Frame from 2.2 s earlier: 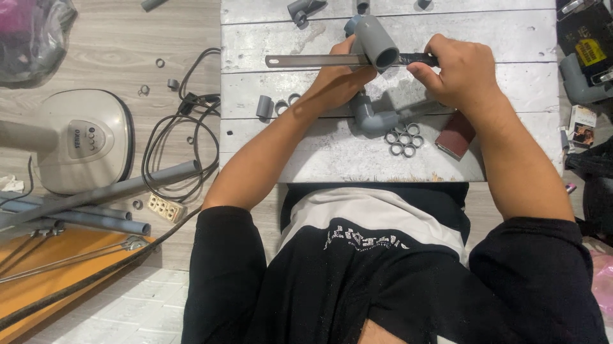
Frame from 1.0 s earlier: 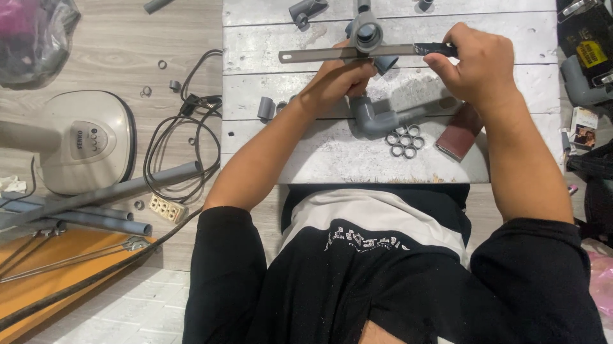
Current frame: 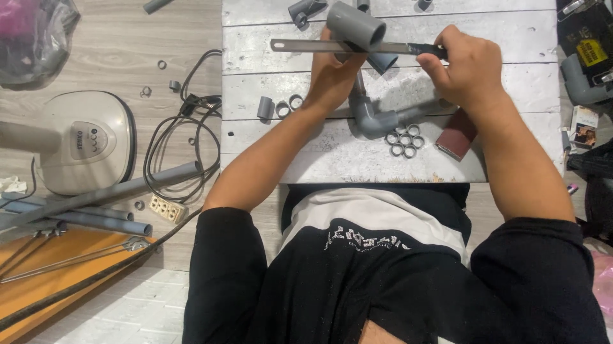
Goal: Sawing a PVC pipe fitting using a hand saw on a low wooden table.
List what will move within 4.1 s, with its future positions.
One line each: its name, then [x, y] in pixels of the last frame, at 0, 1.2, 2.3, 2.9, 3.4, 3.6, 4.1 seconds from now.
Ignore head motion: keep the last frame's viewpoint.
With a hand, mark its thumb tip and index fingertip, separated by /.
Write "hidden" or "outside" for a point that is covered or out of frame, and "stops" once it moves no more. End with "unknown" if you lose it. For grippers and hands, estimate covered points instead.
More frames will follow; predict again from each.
gray PVC tee fitting: [353, 29] [366, 41] [386, 45] [384, 42] [352, 18] [354, 18] [360, 25]
hand saw with black handle: [358, 47] [354, 59] [341, 65] [339, 58] [362, 30] [361, 35] [352, 44]
left hand: [372, 52]/[358, 21] [377, 70]/[376, 57] [386, 72]/[384, 59] [382, 73]/[387, 53] [365, 51]/[361, 43] [368, 52]/[362, 53] [371, 59]/[370, 54]
right hand: [416, 55]/[440, 49] [413, 58]/[439, 49] [399, 63]/[425, 57] [402, 60]/[424, 58] [427, 49]/[439, 55] [425, 48]/[441, 52] [416, 53]/[438, 52]

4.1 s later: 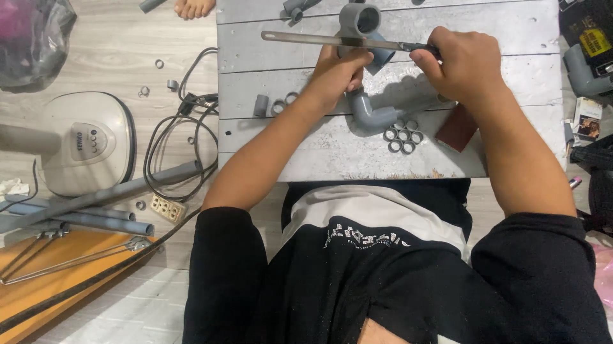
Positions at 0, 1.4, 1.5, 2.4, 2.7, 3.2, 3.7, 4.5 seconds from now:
gray PVC tee fitting: [357, 23] [366, 29] [366, 30] [358, 31] [387, 52] [361, 33] [341, 24] [320, 36]
hand saw with black handle: [350, 42] [333, 44] [332, 44] [358, 47] [339, 70] [356, 50] [369, 38] outside
left hand: [368, 57]/[368, 53] [376, 59]/[374, 42] [376, 58]/[372, 41] [374, 61]/[373, 57] [383, 85]/[386, 69] [372, 70]/[373, 53] [358, 63]/[357, 57] [354, 52]/[366, 31]
right hand: [415, 51]/[437, 49] [394, 59]/[420, 53] [393, 60]/[418, 54] [418, 50]/[442, 52] [403, 72]/[431, 67] [416, 59]/[448, 60] [430, 40]/[461, 44] [524, 10]/[492, 39]

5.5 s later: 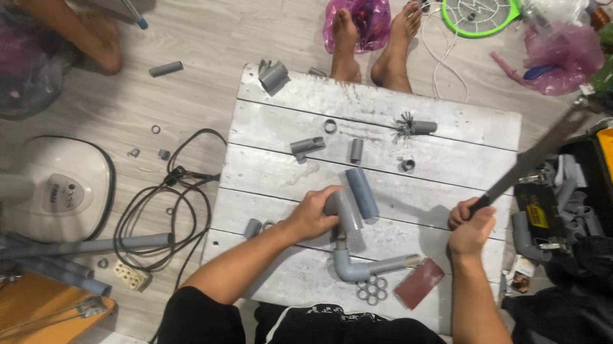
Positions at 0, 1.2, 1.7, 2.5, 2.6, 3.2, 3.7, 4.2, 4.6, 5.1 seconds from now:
gray PVC tee fitting: [345, 212] [352, 217] [346, 196] [323, 189] [324, 190] [341, 192] [339, 189] [339, 185] [335, 178] [328, 179]
hand saw with black handle: [530, 160] [527, 155] [501, 159] [494, 165] [497, 168] [485, 166] [483, 166] [479, 164] [471, 169] [474, 185]
left hand: [337, 218]/[346, 193] [341, 227]/[348, 207] [345, 210]/[347, 190] [338, 202]/[330, 190] [337, 203]/[331, 192] [342, 207]/[342, 187] [339, 203]/[340, 183] [338, 199]/[339, 179] [341, 194]/[339, 179] [338, 194]/[336, 183]
right hand: [494, 211]/[463, 216] [491, 213]/[467, 211] [494, 211]/[465, 205] [495, 205]/[466, 204] [496, 208]/[467, 206] [487, 202]/[460, 203] [487, 203]/[459, 202] [484, 199]/[458, 200] [476, 195]/[454, 197] [481, 204]/[456, 202]

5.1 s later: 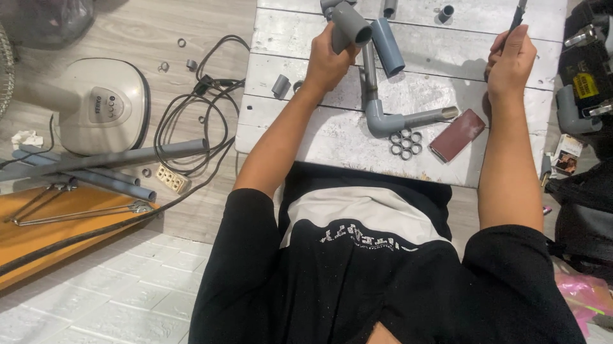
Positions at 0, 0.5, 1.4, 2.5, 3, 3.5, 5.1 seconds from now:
gray PVC tee fitting: [349, 25] [364, 16] [382, 8] outside outside outside [360, 4]
hand saw with black handle: [519, 11] [445, 28] [401, 29] hidden hidden hidden outside
left hand: [361, 43]/[358, 30] [384, 21]/[380, 33] [393, 41]/[388, 42] [371, 11]/[373, 8] [376, 18]/[379, 15] [384, 20]/[389, 20] [378, 29]/[376, 25]
right hand: [528, 29]/[495, 48] [460, 44]/[459, 45] [442, 50]/[451, 40] unknown

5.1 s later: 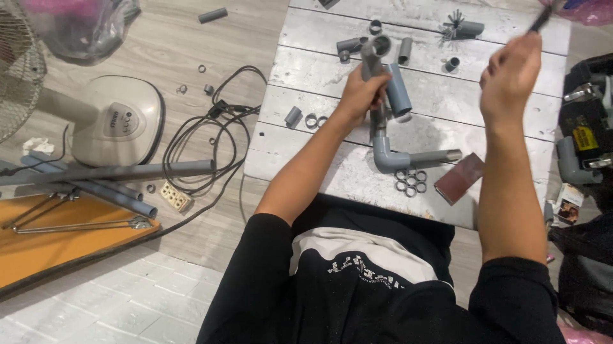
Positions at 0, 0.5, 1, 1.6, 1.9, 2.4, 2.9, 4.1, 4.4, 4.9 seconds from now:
gray PVC tee fitting: [374, 54] [379, 56] [380, 54] [396, 62] [396, 65] [411, 82] [358, 50] [235, 149] [238, 140] [261, 61]
hand saw with black handle: [543, 17] hidden hidden [406, 67] [406, 77] [379, 86] [502, 57] [574, 162] [587, 160] [579, 96]
low white wooden table: [412, 88] [412, 88] [412, 88] [412, 88] [412, 88] [412, 88] [412, 88] [408, 95] [407, 84] [413, 17]
left hand: [390, 77]/[388, 72] [390, 77]/[386, 76] [390, 74]/[387, 75] [404, 89]/[396, 86] [400, 92]/[396, 80] [408, 105]/[410, 81] [378, 68]/[373, 69] [252, 153]/[239, 146] [255, 145]/[242, 137] [271, 70]/[261, 62]

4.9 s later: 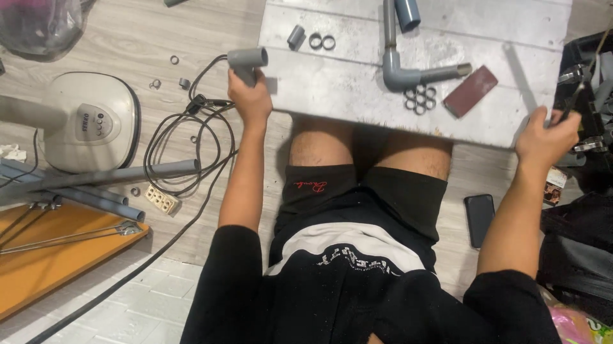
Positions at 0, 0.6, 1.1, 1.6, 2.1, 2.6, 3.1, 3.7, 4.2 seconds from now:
gray PVC tee fitting: [247, 61] [253, 12] [256, 11] [254, 0] [249, 13] [269, 12] [260, 41] [252, 73] [252, 74]
hand saw with black handle: [582, 81] [567, 38] [571, 40] [570, 10] outside [577, 11] [553, 44] [565, 75] [565, 89]
low white wooden table: [414, 19] [411, 18] [417, 22] outside outside outside [397, 21] [399, 35] [404, 42]
left hand: [259, 71]/[246, 62] [266, 14]/[256, 9] [265, 16]/[253, 3] [263, 15]/outside [257, 32]/[247, 7] [274, 28]/[259, 5] [268, 54]/[252, 29] [261, 84]/[250, 65] [265, 79]/[248, 65]
right hand: [546, 108]/[552, 113] [548, 50]/[552, 59] [556, 44]/[563, 55] [549, 35]/[560, 45] [554, 40]/[558, 60] [551, 45]/[554, 59] [534, 68]/[537, 80] [545, 93]/[543, 109] [554, 95]/[549, 110]

